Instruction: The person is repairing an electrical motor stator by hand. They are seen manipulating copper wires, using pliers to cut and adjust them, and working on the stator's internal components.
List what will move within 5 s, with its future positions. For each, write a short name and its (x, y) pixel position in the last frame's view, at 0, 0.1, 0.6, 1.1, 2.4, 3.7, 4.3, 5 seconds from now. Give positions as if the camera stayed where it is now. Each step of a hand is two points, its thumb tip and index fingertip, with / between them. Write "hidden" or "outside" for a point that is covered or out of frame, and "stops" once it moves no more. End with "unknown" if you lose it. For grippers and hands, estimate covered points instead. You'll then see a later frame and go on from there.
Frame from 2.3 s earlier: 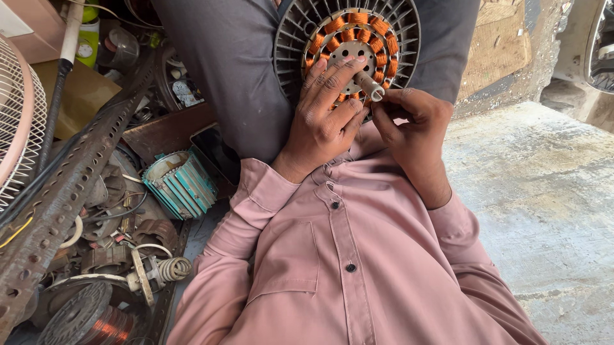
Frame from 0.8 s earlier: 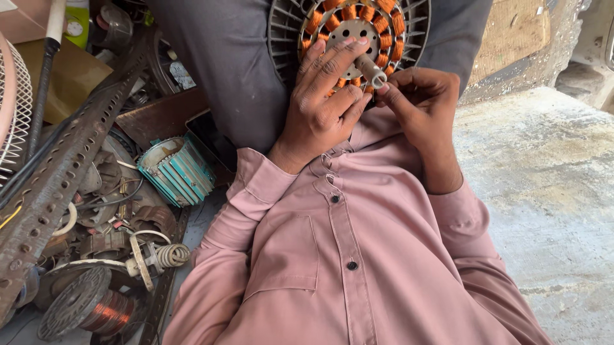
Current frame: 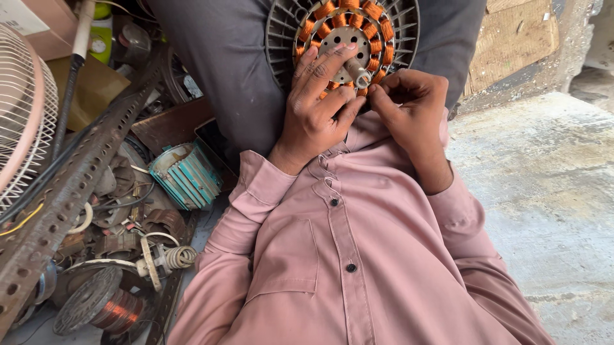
copper-wound stator with shaft: (345, 46) (344, 47) (334, 52) (327, 59) (330, 85) (332, 72) (322, 84) (342, 69)
left hand: (364, 98)/(350, 96) (366, 100)/(356, 91) (360, 98)/(357, 93) (359, 94)/(357, 79) (274, 57)/(302, 59) (284, 54)/(312, 53) (271, 63)/(304, 62) (373, 98)/(367, 79)
right hand: (375, 85)/(380, 94) (381, 84)/(384, 91) (387, 81)/(392, 79) (375, 77)/(372, 56) (480, 88)/(482, 76) (486, 112)/(483, 110) (455, 141)/(466, 121) (423, 111)/(427, 92)

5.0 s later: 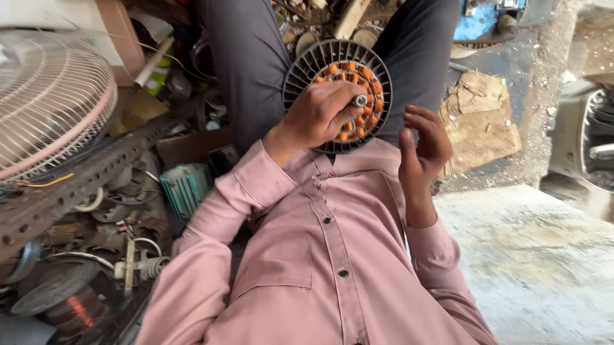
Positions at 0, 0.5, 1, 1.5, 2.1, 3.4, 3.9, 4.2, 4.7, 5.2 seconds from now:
copper-wound stator with shaft: (345, 101) (340, 103) (333, 108) (359, 93) stops
left hand: (362, 107)/(360, 98) (355, 119)/(353, 100) (331, 135)/(325, 120) (315, 44)/(310, 25) outside outside outside outside outside outside
right hand: (402, 132)/(406, 118) (362, 123)/(358, 112) (353, 129)/(353, 119) outside outside outside outside outside outside outside

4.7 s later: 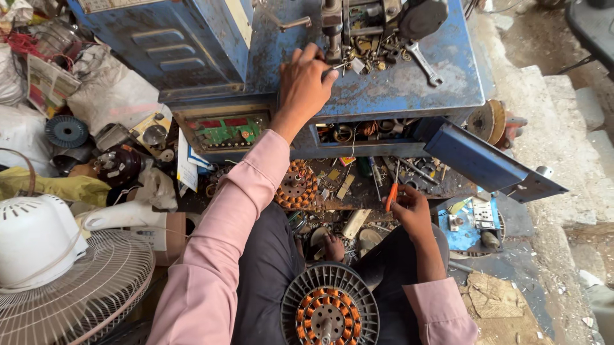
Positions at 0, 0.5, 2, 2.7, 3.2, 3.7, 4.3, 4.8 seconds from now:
copper-wound stator with shaft: (328, 319) (328, 319) (328, 319) (328, 319) (328, 319) (328, 319) (318, 283) (320, 280)
orange-handled scissors: (392, 192) (392, 186) (349, 193) (352, 169) (333, 182) hidden hidden hidden
small thin strip: (336, 67) (314, 86) (331, 178) (311, 245) (293, 306) outside (354, 314) (351, 309)
left hand: (337, 71)/(328, 72) (309, 94)/(305, 95) (338, 182)/(340, 188) (317, 209)/(315, 214) (293, 309)/(299, 306) outside (338, 314)/(337, 307) (339, 309)/(340, 300)
right hand: (385, 200)/(390, 191) (383, 198)/(388, 184) (367, 215)/(360, 217) (371, 182)/(379, 173) unknown

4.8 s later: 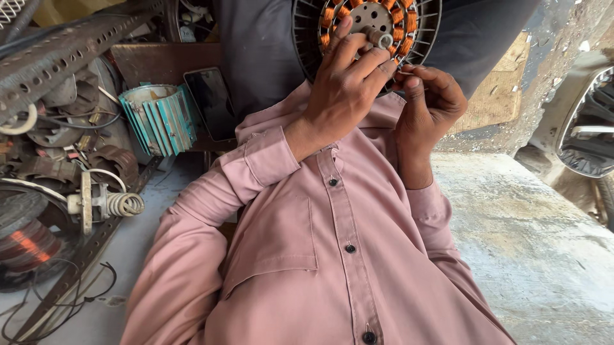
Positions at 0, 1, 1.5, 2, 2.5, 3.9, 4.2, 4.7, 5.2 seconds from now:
small thin strip: (402, 74) (394, 70) (404, 65) (414, 60) (426, 55) (411, 48) stops
left hand: (385, 71)/(392, 58) (381, 77)/(383, 60) (374, 76)/(376, 63) (389, 95)/(394, 60) (387, 66)/(377, 56) (395, 54)/(400, 43) stops
right hand: (413, 76)/(415, 71) (401, 73)/(405, 69) (388, 71)/(393, 67) (390, 99)/(395, 94) (432, 49)/(444, 38) (417, 47)/(423, 45) stops

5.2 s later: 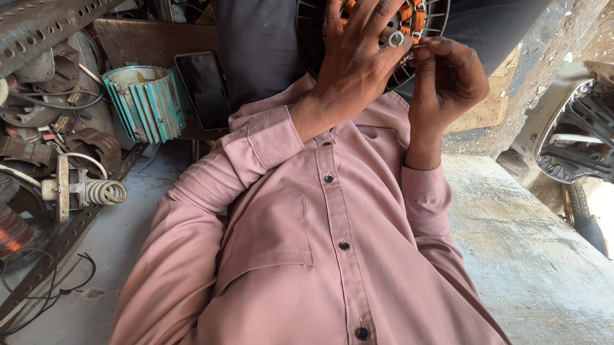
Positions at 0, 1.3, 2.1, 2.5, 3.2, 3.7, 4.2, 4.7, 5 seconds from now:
left hand: (402, 52)/(407, 40) (404, 49)/(406, 40) (396, 51)/(390, 49) (388, 53)/(384, 47) (393, 54)/(388, 53) (391, 59)/(389, 48) (393, 59)/(395, 51) (395, 62)/(394, 52) (402, 61)/(391, 58)
right hand: (427, 47)/(432, 46) (425, 45)/(431, 43) (421, 47)/(430, 46) (412, 50)/(429, 44) (418, 53)/(460, 55) (407, 49)/(440, 55) (397, 55)/(406, 56) (398, 59)/(412, 58) (423, 60)/(434, 59)

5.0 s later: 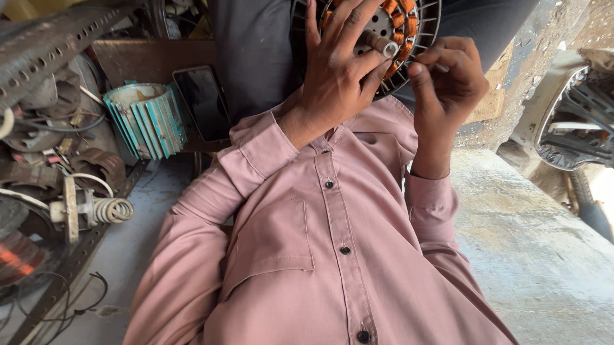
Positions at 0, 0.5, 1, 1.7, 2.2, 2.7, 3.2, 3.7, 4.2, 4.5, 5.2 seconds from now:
copper-wound stator with shaft: (371, 29) (382, 25) (393, 29) (397, 32) (405, 32) (404, 33) (402, 34) (404, 35) (393, 29) (391, 26) (387, 28)
left hand: (391, 64)/(379, 62) (404, 68)/(397, 56) (393, 64)/(391, 55) (398, 84)/(400, 75) (401, 83)/(397, 73) (407, 76)/(398, 67) (402, 77)/(397, 70) (400, 78)/(394, 70) (411, 78)/(411, 70) stops
right hand: (410, 62)/(421, 60) (418, 96)/(429, 89) (421, 86)/(427, 84) (414, 81)/(424, 74) (429, 67)/(436, 52) (413, 71)/(423, 52) (424, 67)/(433, 59) (439, 83)/(441, 79) (432, 81)/(431, 79) (431, 78)/(431, 74) (425, 77)/(426, 74)

